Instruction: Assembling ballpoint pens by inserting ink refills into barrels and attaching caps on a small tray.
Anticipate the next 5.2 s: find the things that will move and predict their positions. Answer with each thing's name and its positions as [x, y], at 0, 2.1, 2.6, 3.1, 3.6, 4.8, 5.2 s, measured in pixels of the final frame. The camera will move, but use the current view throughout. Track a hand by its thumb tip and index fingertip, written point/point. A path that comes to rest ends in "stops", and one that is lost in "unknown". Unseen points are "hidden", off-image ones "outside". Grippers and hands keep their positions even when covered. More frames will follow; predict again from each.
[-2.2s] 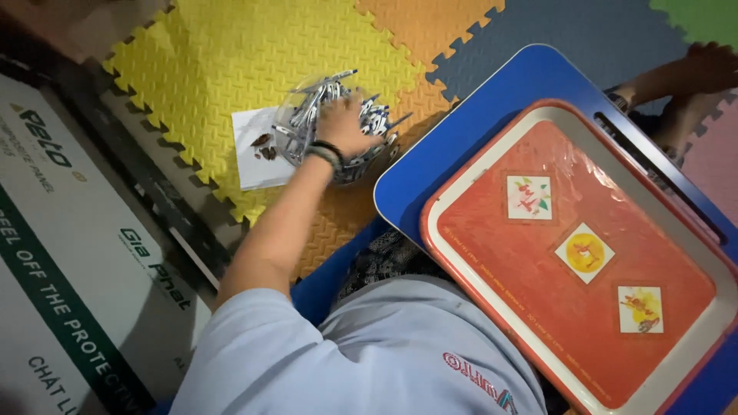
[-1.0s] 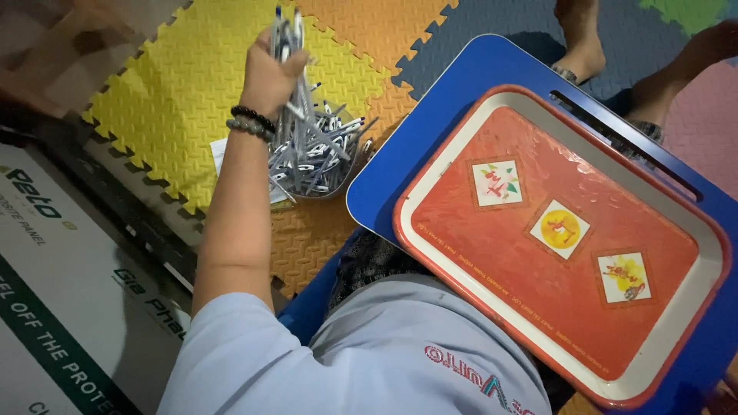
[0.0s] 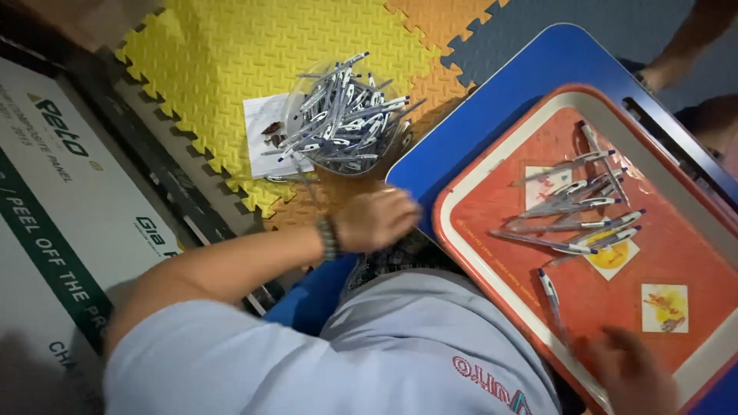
clear pen with white clip: hidden hidden [633, 258] [612, 278] [602, 265] [601, 271] [604, 273]
left hand: [414, 218]/[416, 213] [647, 247]/[645, 199] [633, 249]/[628, 231] [610, 278]/[608, 266] [608, 269]/[622, 247] [594, 272]/[608, 246] [596, 276]/[612, 249]
right hand: [573, 350]/[586, 332] outside [604, 330]/[608, 298] [653, 297]/[653, 287] [650, 292]/[659, 279] [618, 281]/[624, 278] [618, 281]/[625, 279]

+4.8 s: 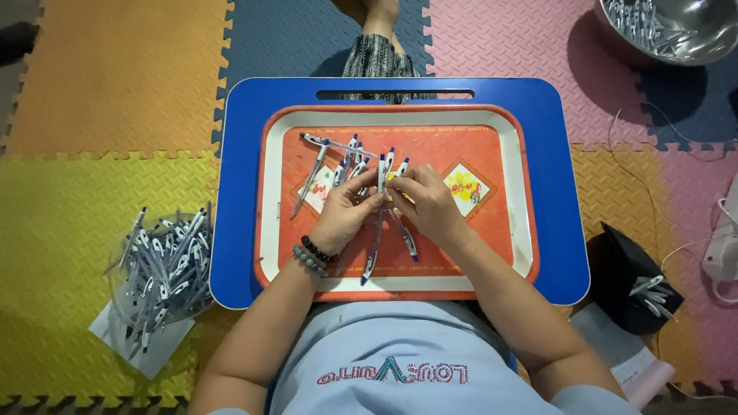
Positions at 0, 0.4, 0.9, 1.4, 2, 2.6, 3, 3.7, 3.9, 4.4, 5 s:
clear pen with white clip: [381, 191] [383, 192] [384, 192] [385, 194] [383, 197] [382, 213] [377, 211] [365, 209] [363, 211] [343, 194] [319, 144]
blue ink refill: hidden hidden hidden hidden hidden hidden hidden [394, 169] [391, 171] [451, 128] [511, 111]
short blue pen plunger: hidden hidden hidden hidden [397, 159] [457, 133] [400, 131] [412, 131] stops
left hand: [380, 196]/[376, 170] [382, 197]/[378, 170] [383, 196]/[378, 169] [385, 200]/[385, 176] [388, 206]/[390, 183] [386, 209]/[392, 178] [382, 200]/[384, 173] [368, 188]/[371, 180] [366, 187]/[370, 179] [342, 169]/[341, 153] [322, 138]/[324, 130]
right hand: [391, 189]/[390, 185] [390, 190]/[391, 185] [428, 177]/[429, 178] [552, 219]/[555, 220] [399, 160]/[404, 168] [447, 132]/[451, 134] [399, 132]/[397, 126] [408, 152]/[399, 159] [409, 149]/[395, 156] [450, 126]/[445, 129] [509, 110]/[501, 112]

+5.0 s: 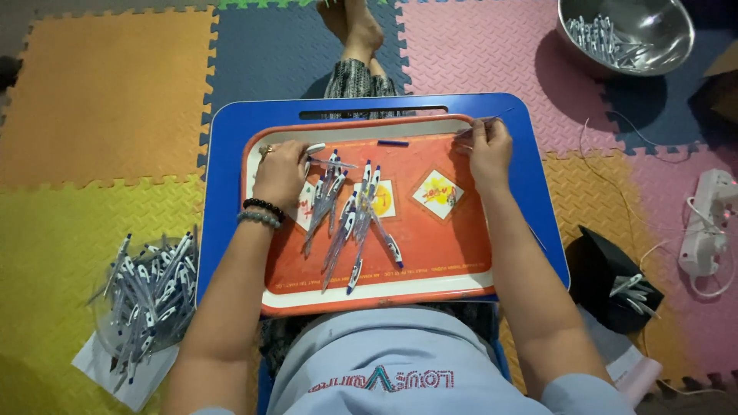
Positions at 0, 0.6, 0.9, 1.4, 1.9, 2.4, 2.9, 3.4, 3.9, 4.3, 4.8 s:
clear pen with white clip: [302, 159] [296, 157] [289, 170] stops
clear pen with white clip: hidden hidden [308, 176] [331, 173] [356, 204] [355, 205] [366, 211] [360, 238] [378, 214] [366, 267] [272, 170]
blue ink refill: [484, 122] [477, 119] [467, 123] [441, 146] [395, 184] [391, 194] [412, 173] [435, 144] [386, 159] stops
short blue pen plunger: hidden hidden hidden hidden hidden hidden [356, 182] [399, 176] [380, 177] stops
left hand: [308, 154]/[309, 147] [301, 158]/[301, 146] [309, 178]/[301, 174] [328, 165]/[324, 155] [350, 190]/[356, 177] [350, 189]/[352, 179] [368, 201]/[366, 187] [367, 210]/[375, 198] [361, 195]/[365, 191] [369, 228]/[363, 217] [286, 158]/[284, 143]
right hand: [482, 121]/[475, 123] [480, 117]/[468, 124] [448, 131]/[451, 125] [405, 154]/[410, 150] [366, 200]/[370, 188] [359, 204]/[366, 195] [377, 181]/[376, 186] [411, 154]/[412, 156] [374, 184]/[364, 198] [367, 199]/[368, 197] [429, 174]/[420, 156]

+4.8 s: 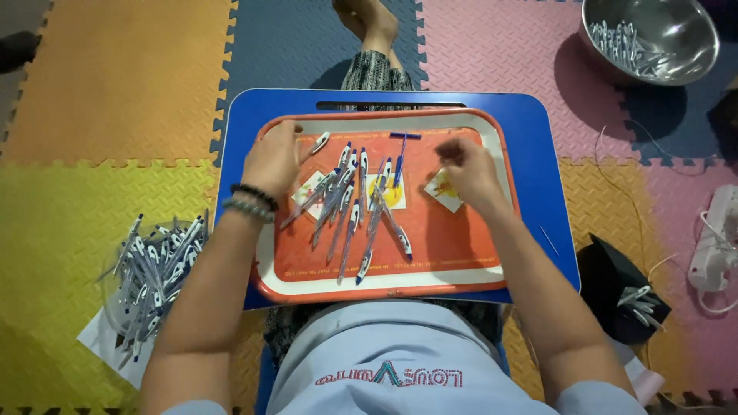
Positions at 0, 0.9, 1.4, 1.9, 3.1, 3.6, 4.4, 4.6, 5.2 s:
clear pen with white clip: [309, 199] [318, 186] [364, 191] [377, 207] [380, 204] [376, 209] [361, 201] [344, 191] [363, 199]
blue ink refill: [402, 153] [404, 138] [383, 140] [407, 172] hidden hidden hidden hidden hidden
left hand: [301, 146]/[299, 130] [323, 185]/[321, 179] [373, 187]/[369, 177] [382, 200]/[383, 188] [382, 206]/[373, 177] [379, 211]/[374, 185] [365, 203]/[364, 177] [346, 195]/[345, 168] [364, 207]/[359, 174]
right hand: [443, 169]/[435, 151] [384, 157]/[397, 167] [389, 126]/[386, 131] [400, 182]/[396, 178] [383, 202]/[390, 201] [390, 194]/[408, 161] [410, 165]/[410, 160] [441, 163]/[442, 159] [430, 161]/[434, 161]

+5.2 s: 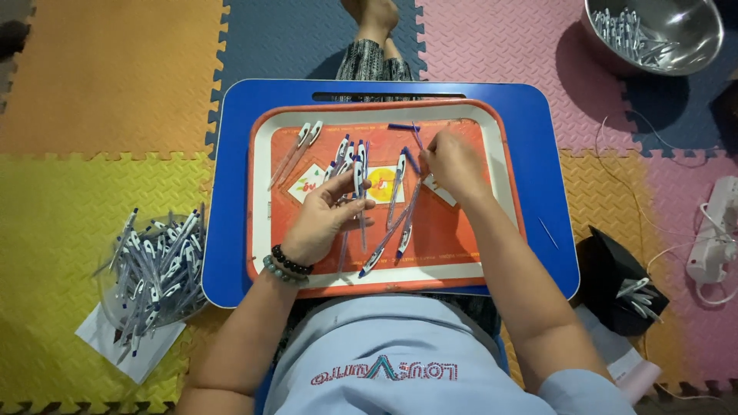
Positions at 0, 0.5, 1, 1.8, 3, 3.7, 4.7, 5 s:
clear pen with white clip: [360, 196] [366, 198] [370, 197] [373, 200] [378, 233] [367, 237] [311, 167] [284, 154]
blue ink refill: [420, 143] [398, 172] [418, 182] [418, 198] [415, 156] hidden [463, 151] [464, 150]
left hand: [361, 202]/[356, 169] [367, 203]/[363, 172] [373, 202]/[366, 169] [376, 202]/[367, 168] [377, 236]/[384, 207] [375, 215]/[386, 204] [319, 169]/[314, 150] [291, 154]/[284, 147]
right hand: [428, 155]/[432, 155] [386, 183]/[389, 158] [387, 192]/[392, 186] [380, 191]/[397, 192] [422, 146]/[418, 151] [390, 184]/[384, 198] [464, 128]/[459, 131] [449, 160]/[452, 154]

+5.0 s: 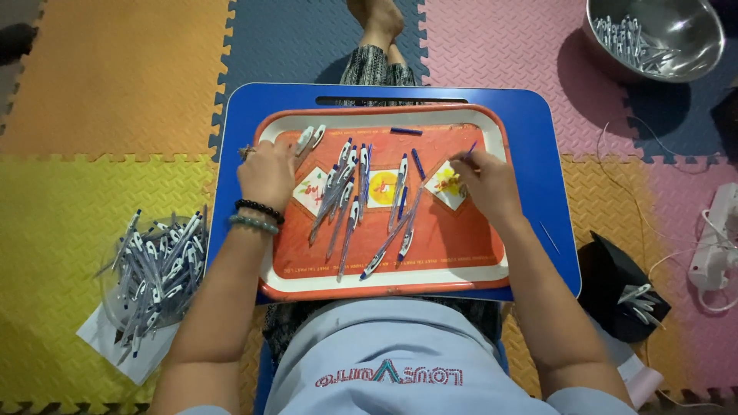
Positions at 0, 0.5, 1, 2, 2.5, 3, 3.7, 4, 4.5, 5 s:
clear pen with white clip: [327, 194] [332, 185] [380, 203] [377, 202] [390, 215] [380, 238] [378, 245] [356, 224] [318, 193] [337, 201]
blue ink refill: [468, 153] [486, 128] [444, 178] [406, 231] [413, 193] [436, 165] [408, 192] [449, 161] [473, 142] [438, 153]
left hand: [294, 156]/[287, 149] [339, 188]/[338, 173] [382, 205]/[382, 183] [379, 206]/[375, 187] [393, 222]/[391, 198] [379, 244]/[389, 209] [386, 225]/[400, 213] [365, 199]/[366, 175] [328, 180]/[330, 167] [350, 183]/[352, 176]
right hand: [452, 163]/[455, 157] [472, 138]/[475, 146] [406, 187]/[415, 180] [380, 203]/[382, 205] [405, 178]/[407, 180] [455, 136]/[447, 143] [413, 181]/[403, 193] [443, 163]/[435, 169] [461, 160]/[459, 156] [428, 174]/[428, 176]

